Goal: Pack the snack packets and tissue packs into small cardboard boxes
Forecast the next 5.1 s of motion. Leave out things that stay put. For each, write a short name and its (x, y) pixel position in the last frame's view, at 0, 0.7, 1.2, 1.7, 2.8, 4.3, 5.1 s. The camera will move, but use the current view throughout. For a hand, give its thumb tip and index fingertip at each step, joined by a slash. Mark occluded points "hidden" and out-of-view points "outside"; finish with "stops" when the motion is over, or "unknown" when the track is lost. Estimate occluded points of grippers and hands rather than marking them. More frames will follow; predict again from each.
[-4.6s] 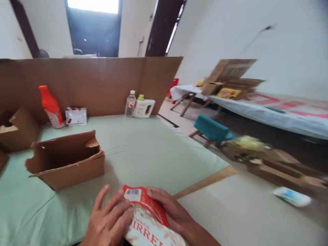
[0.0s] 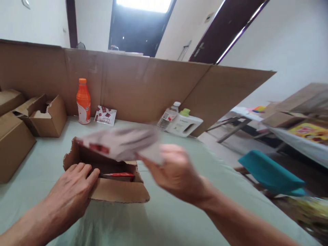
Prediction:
small cardboard box with torn flaps: (108, 174) hidden hidden (111, 170) (110, 173) (18, 154) (13, 162)
white snack packet with brown squares: (123, 143) (110, 168) stops
white snack packet with brown squares: (106, 115) (106, 115) (105, 124) (171, 121) (98, 156) hidden hidden
right hand: (141, 154)/(131, 157) (124, 117)/(123, 115) (108, 124)/(109, 125) (167, 143)/(157, 142) (126, 138)/(123, 141) (55, 164)/(49, 150) outside

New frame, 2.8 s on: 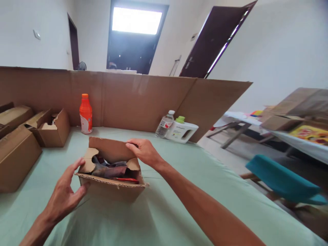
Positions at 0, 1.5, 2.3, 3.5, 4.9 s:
small cardboard box with torn flaps: (112, 172) (32, 161) (27, 168) stops
left hand: (84, 178)/(82, 159) (33, 178)/(36, 167) (62, 194)/(56, 183) (64, 244)/(58, 220) (43, 192)/(9, 187)
right hand: (126, 145)/(123, 148) (60, 173)/(55, 159) outside outside/(105, 225) unknown

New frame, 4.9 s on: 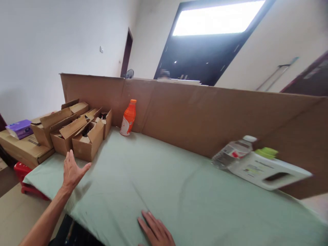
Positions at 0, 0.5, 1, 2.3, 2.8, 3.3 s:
small cardboard box with torn flaps: (88, 141) (94, 135) (115, 159) hidden hidden (137, 161)
white snack packet with brown squares: hidden hidden (112, 161) (121, 161) (186, 154) (158, 132)
white snack packet with brown squares: hidden hidden hidden (115, 151) (187, 141) (156, 124)
left hand: (90, 162)/(72, 149) (92, 150)/(70, 138) (96, 181)/(89, 152) unknown

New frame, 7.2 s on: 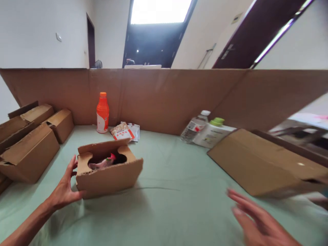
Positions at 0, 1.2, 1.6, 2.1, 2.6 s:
small open cardboard box of snacks: (107, 169) (126, 183) (125, 183) (126, 195) (124, 193)
pink snack packet: (104, 163) (150, 129) (141, 141) (117, 126) (117, 126)
left hand: (86, 186)/(73, 154) (102, 203)/(95, 166) (99, 200)/(92, 166) (99, 209)/(95, 167) (100, 207)/(96, 167)

